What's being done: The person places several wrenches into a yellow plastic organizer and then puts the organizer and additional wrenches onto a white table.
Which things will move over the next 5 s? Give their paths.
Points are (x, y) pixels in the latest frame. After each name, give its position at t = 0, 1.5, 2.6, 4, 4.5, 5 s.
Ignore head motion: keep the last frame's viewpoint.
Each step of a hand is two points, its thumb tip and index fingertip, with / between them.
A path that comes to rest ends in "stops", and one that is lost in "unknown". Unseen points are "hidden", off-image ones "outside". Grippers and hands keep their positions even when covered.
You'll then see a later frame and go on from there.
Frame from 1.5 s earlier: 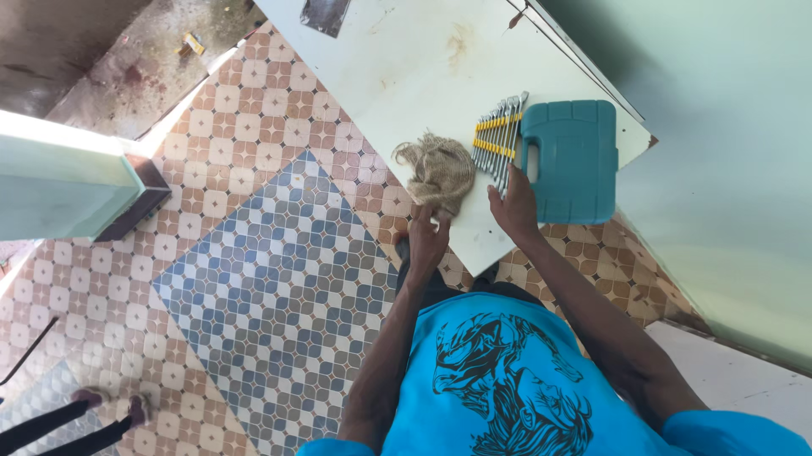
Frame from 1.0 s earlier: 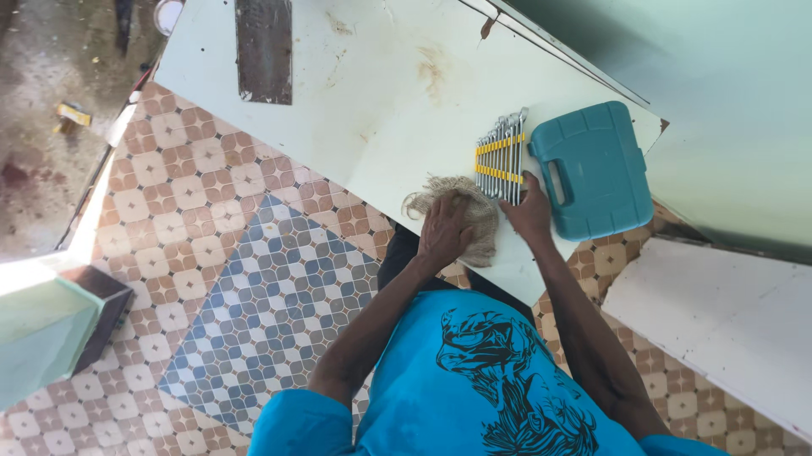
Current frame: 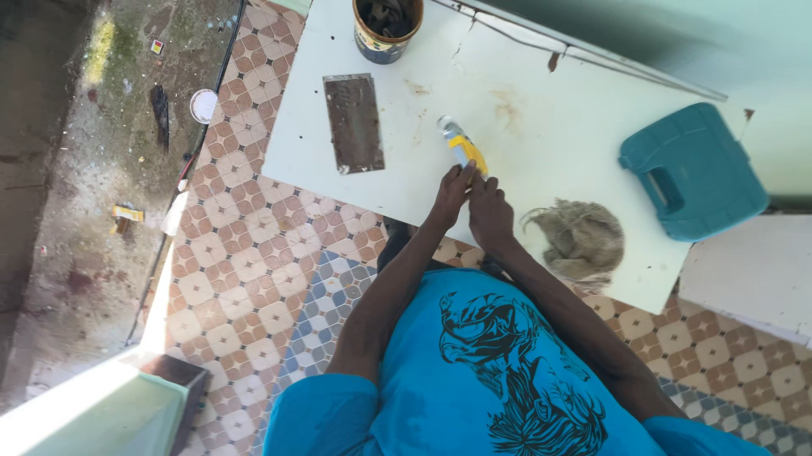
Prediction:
yellow plastic wrench organizer: (469, 152) (512, 162) (488, 163) (493, 158) (486, 145) (492, 146)
largest steel wrench: hidden hidden (475, 143) (506, 171) (498, 159) (501, 162)
left hand: (466, 169)/(474, 164) (491, 168)/(512, 159) (469, 175)/(462, 171) (478, 168)/(468, 157) (488, 174)/(463, 149) (490, 174)/(466, 129)
right hand: (477, 208)/(481, 175) (523, 176)/(509, 170) (484, 182)/(497, 177) (484, 189)/(502, 179) (488, 183)/(498, 185) (485, 184)/(489, 198)

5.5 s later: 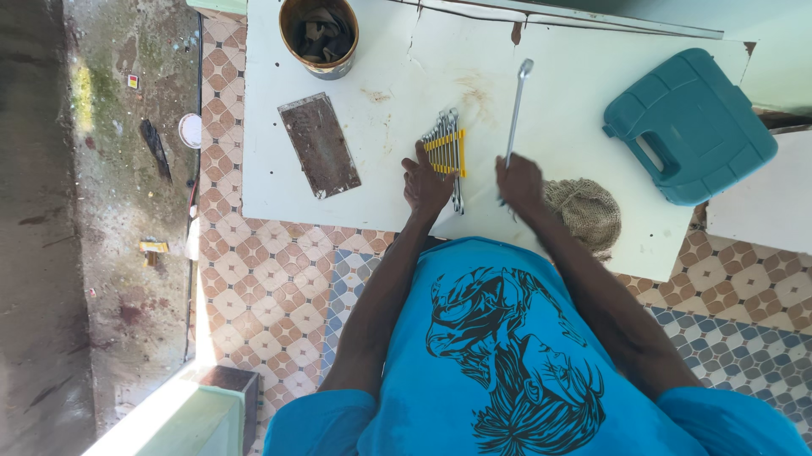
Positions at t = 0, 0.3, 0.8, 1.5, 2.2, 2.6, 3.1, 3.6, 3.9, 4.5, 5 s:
yellow plastic wrench organizer: (445, 153) (447, 154) (448, 153) (449, 153) (452, 154) (450, 153) (453, 152) (453, 151) (456, 155) stops
largest steel wrench: (514, 127) (537, 122) stops
second-largest steel wrench: hidden hidden (460, 160) (463, 159) (505, 122) stops
medium-large steel wrench: hidden hidden hidden hidden (451, 163) (453, 153) (477, 116) stops
medium steel wrench: hidden hidden hidden hidden hidden hidden hidden (442, 158) (444, 145) (468, 117) (457, 119)
left hand: (455, 176)/(414, 141) (456, 178)/(415, 142) (456, 177)/(417, 140) (456, 174)/(420, 138) (452, 174)/(422, 140) (454, 173)/(418, 141) (451, 175)/(423, 140) (449, 175)/(423, 140) (447, 176)/(422, 141) (445, 172)/(431, 164) (448, 176)/(445, 133)
right hand: (495, 155)/(503, 169) (521, 141)/(540, 145) (460, 188)/(475, 185) (462, 179)/(474, 190) (453, 191)/(469, 194) (457, 182)/(466, 190) (480, 168)/(494, 164) (456, 193)/(469, 193) (479, 165)/(489, 167) (487, 155)/(493, 164) (462, 170)/(471, 166)

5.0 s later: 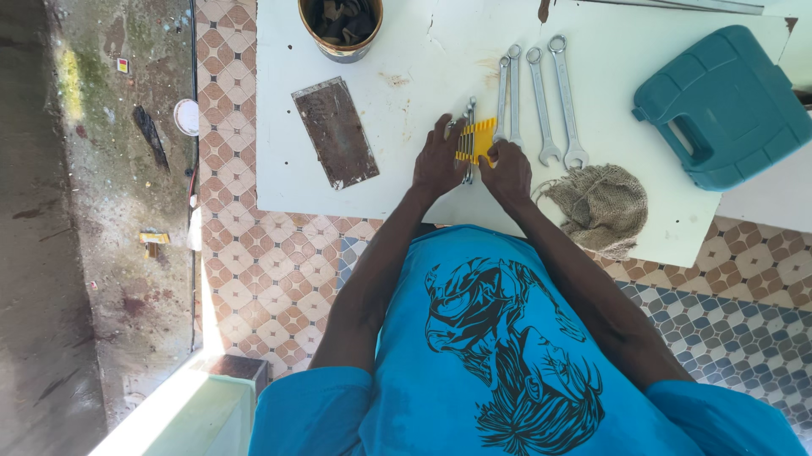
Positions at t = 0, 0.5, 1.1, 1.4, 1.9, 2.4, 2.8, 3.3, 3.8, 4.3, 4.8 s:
yellow plastic wrench organizer: (478, 142) (473, 151) (465, 150) (462, 149) (461, 147) (463, 147) (464, 143) (465, 143) (464, 149) (452, 141) (451, 141)
medium steel wrench: hidden (463, 150) (485, 104) (496, 118) stops
medium-small steel wrench: hidden hidden hidden hidden (453, 151) (479, 106) (493, 101) stops
small steel wrench: hidden hidden hidden hidden hidden hidden hidden (454, 155) (463, 143) (484, 105) (484, 105)
left hand: (465, 165)/(462, 120) (465, 174)/(458, 129) (457, 173)/(445, 134) (452, 174)/(443, 134) (450, 172)/(448, 132) (451, 173)/(447, 133) (451, 169)/(444, 132) (447, 165)/(443, 129) (447, 170)/(442, 135) (427, 163)/(424, 133) (424, 164)/(425, 130)
right hand: (480, 159)/(489, 154) (464, 178)/(462, 181) (496, 134)/(499, 140) (500, 149)/(509, 146) (454, 178)/(461, 182) (483, 146)/(484, 152) (479, 169)/(487, 173) (455, 184)/(460, 190) (479, 151)/(486, 153) (489, 149)/(493, 145) (439, 176)/(444, 182)

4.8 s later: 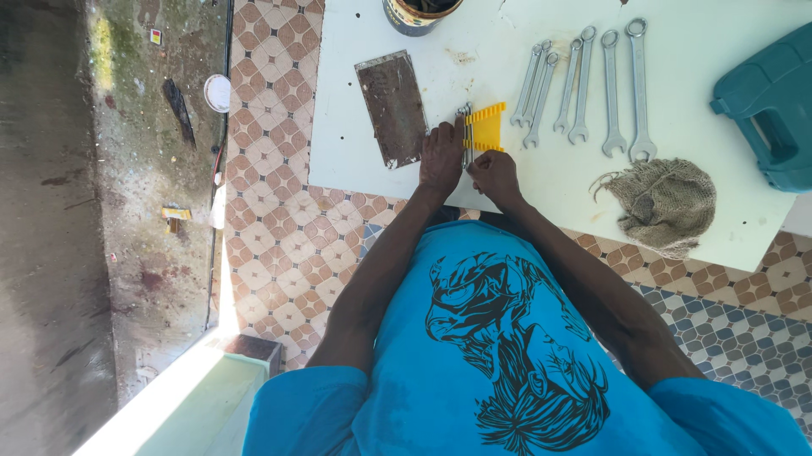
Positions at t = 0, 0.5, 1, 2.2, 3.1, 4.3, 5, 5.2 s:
small steel wrench: (469, 137) (496, 93) (529, 87) stops
small steel wrench: hidden hidden hidden (475, 134) (518, 105) stops
small thin steel wrench: hidden hidden hidden hidden (469, 148) (490, 104) (525, 82) (525, 82)
right hand: (468, 164)/(472, 171) (514, 114)/(517, 123) (491, 158)/(496, 162) (477, 150)/(481, 165) (470, 160)/(467, 167) (513, 120)/(517, 128) (464, 164)/(471, 161) (456, 163)/(465, 163)

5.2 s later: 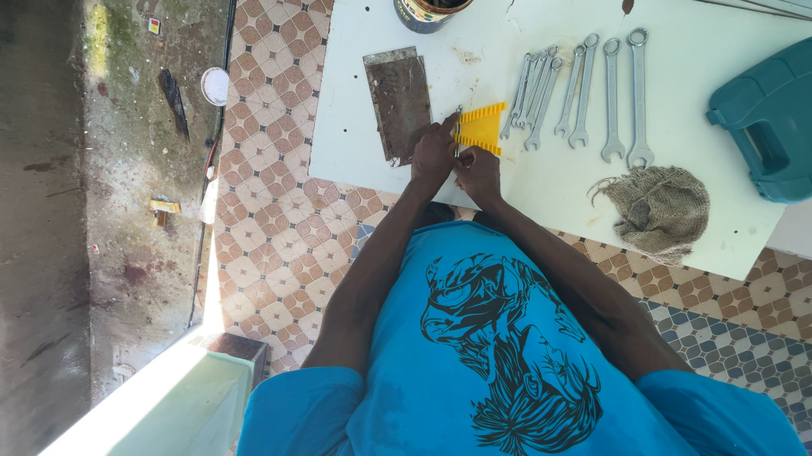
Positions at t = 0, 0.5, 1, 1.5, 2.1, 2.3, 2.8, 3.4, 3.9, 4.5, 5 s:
yellow plastic wrench organizer: (481, 129) (479, 128) (485, 120) (497, 119) (495, 125) (489, 127) (453, 123) (469, 125) (483, 128) (469, 126) (479, 138)
tiny steel wrench: (458, 132) (456, 131) (461, 130) (468, 128) (472, 129) (477, 123) (512, 88) (508, 104) stops
left hand: (455, 144)/(457, 111) (455, 146)/(453, 114) (464, 139)/(454, 109) (472, 128)/(480, 128) (468, 135)/(476, 127) (468, 137)/(468, 128) (430, 136)/(435, 132) (441, 126)/(450, 125) (459, 140)/(457, 133) (465, 133)/(464, 102) (489, 168)/(477, 115)
right hand: (450, 161)/(459, 162) (452, 160)/(459, 162) (466, 153)/(473, 159) (474, 155)/(478, 155) (475, 147)/(479, 157) (487, 131)/(491, 143) (517, 112)/(516, 123) (496, 148)/(492, 154) (463, 158)/(458, 168) (463, 159)/(460, 171) (483, 166)/(474, 177)

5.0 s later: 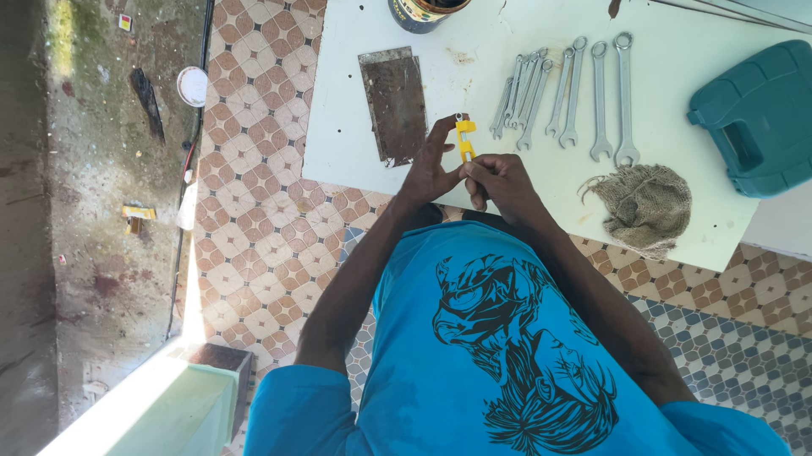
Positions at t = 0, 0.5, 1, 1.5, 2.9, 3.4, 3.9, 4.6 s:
yellow plastic wrench organizer: (466, 138) (475, 139) (475, 158) (490, 147) (441, 129) (445, 108) stops
tiny steel wrench: (499, 111) (499, 111) (499, 111) (499, 111) (499, 111) (486, 85) (491, 87) (469, 96)
left hand: (475, 168)/(462, 116) (479, 170)/(477, 119) (455, 133)/(474, 138) (475, 132)/(480, 135) (410, 124)/(412, 123) (428, 130)/(406, 106) (442, 137)/(425, 109) (444, 132)/(444, 123)
right hand: (470, 165)/(461, 176) (472, 170)/(466, 180) (494, 128)/(486, 122) (504, 131)/(503, 124) (479, 124)/(478, 122) (472, 119)/(480, 127) (482, 117)/(489, 126) (461, 120)/(463, 122)

